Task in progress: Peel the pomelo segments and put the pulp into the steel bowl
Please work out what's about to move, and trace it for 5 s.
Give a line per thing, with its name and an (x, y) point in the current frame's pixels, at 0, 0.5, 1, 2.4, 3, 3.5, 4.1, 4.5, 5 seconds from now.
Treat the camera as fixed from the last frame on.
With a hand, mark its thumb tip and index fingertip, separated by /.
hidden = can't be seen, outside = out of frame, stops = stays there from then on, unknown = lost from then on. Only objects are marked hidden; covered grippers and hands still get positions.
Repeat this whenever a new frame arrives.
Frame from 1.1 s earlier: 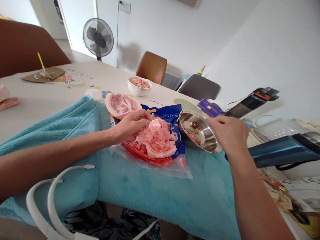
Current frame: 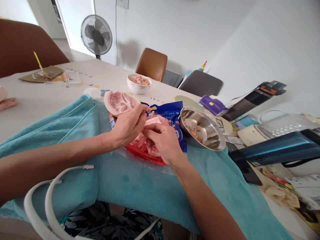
pink pomelo segment: (143, 133) (143, 134) (145, 128) (153, 125) (150, 124) (148, 124) (147, 123) (149, 125) (149, 126)
left hand: (143, 114)/(148, 112) (144, 110)/(149, 110) (152, 110)/(155, 115) (148, 126)/(158, 114) (150, 132)/(159, 113) (147, 128)/(151, 122) (145, 123)/(151, 116) (148, 126)/(153, 118) (148, 129)/(154, 121)
right hand: (141, 129)/(141, 135) (145, 130)/(144, 131) (152, 128)/(157, 130) (159, 120)/(156, 119) (156, 127)/(149, 127) (165, 121)/(159, 119) (173, 116)/(170, 128) (150, 128)/(152, 124) (152, 130)/(153, 125)

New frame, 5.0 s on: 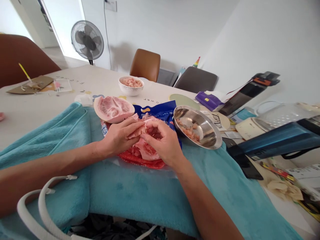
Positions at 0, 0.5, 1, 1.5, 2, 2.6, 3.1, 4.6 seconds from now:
pink pomelo segment: (140, 130) (142, 130) (141, 129) (140, 130) (140, 131) (137, 126) stops
left hand: (140, 133)/(146, 124) (145, 134)/(148, 126) (144, 132)/(144, 130) (141, 132)/(143, 132) (144, 135)/(141, 138) (141, 126)/(137, 128) (139, 127)/(133, 130) (142, 127)/(141, 131)
right hand: (142, 134)/(144, 129) (149, 128)/(145, 131) (147, 127)/(147, 131) (145, 128)/(145, 133) (145, 135)/(145, 135) (154, 122)/(154, 125) (158, 119)/(157, 121) (154, 122)/(154, 122)

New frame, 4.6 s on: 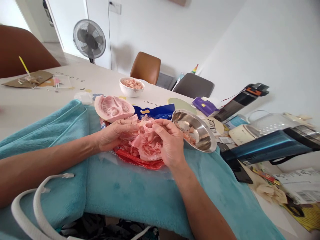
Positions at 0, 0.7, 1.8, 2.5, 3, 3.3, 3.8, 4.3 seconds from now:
pink pomelo segment: (137, 127) (135, 126) (136, 131) (138, 134) (136, 133) (134, 131) (132, 130) hidden
left hand: (142, 128)/(141, 131) (142, 132)/(139, 134) (142, 138)/(146, 140) (142, 139)/(143, 143) (141, 136)/(141, 138) (140, 129)/(138, 135) (138, 140)/(138, 133) unknown
right hand: (154, 123)/(154, 123) (172, 119)/(171, 118) (145, 138)/(135, 130) (142, 134)/(142, 137) (156, 125)/(156, 125) (195, 118)/(192, 120) (200, 124)/(200, 117) (145, 132)/(147, 120)

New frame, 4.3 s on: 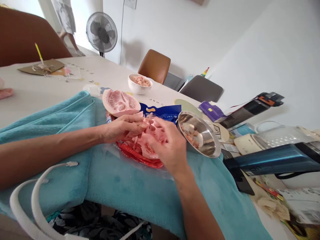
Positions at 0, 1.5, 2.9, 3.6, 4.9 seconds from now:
pink pomelo segment: hidden (144, 122) (154, 123) (154, 121) (153, 124)
right hand: (151, 130)/(154, 118) (166, 125)/(159, 123) (163, 123)/(161, 127) (172, 120)/(170, 123) (155, 128)/(152, 131)

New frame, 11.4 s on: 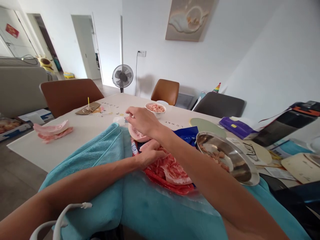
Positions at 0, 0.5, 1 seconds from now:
crumpled white tissue: (120, 121) (119, 116) (119, 112)

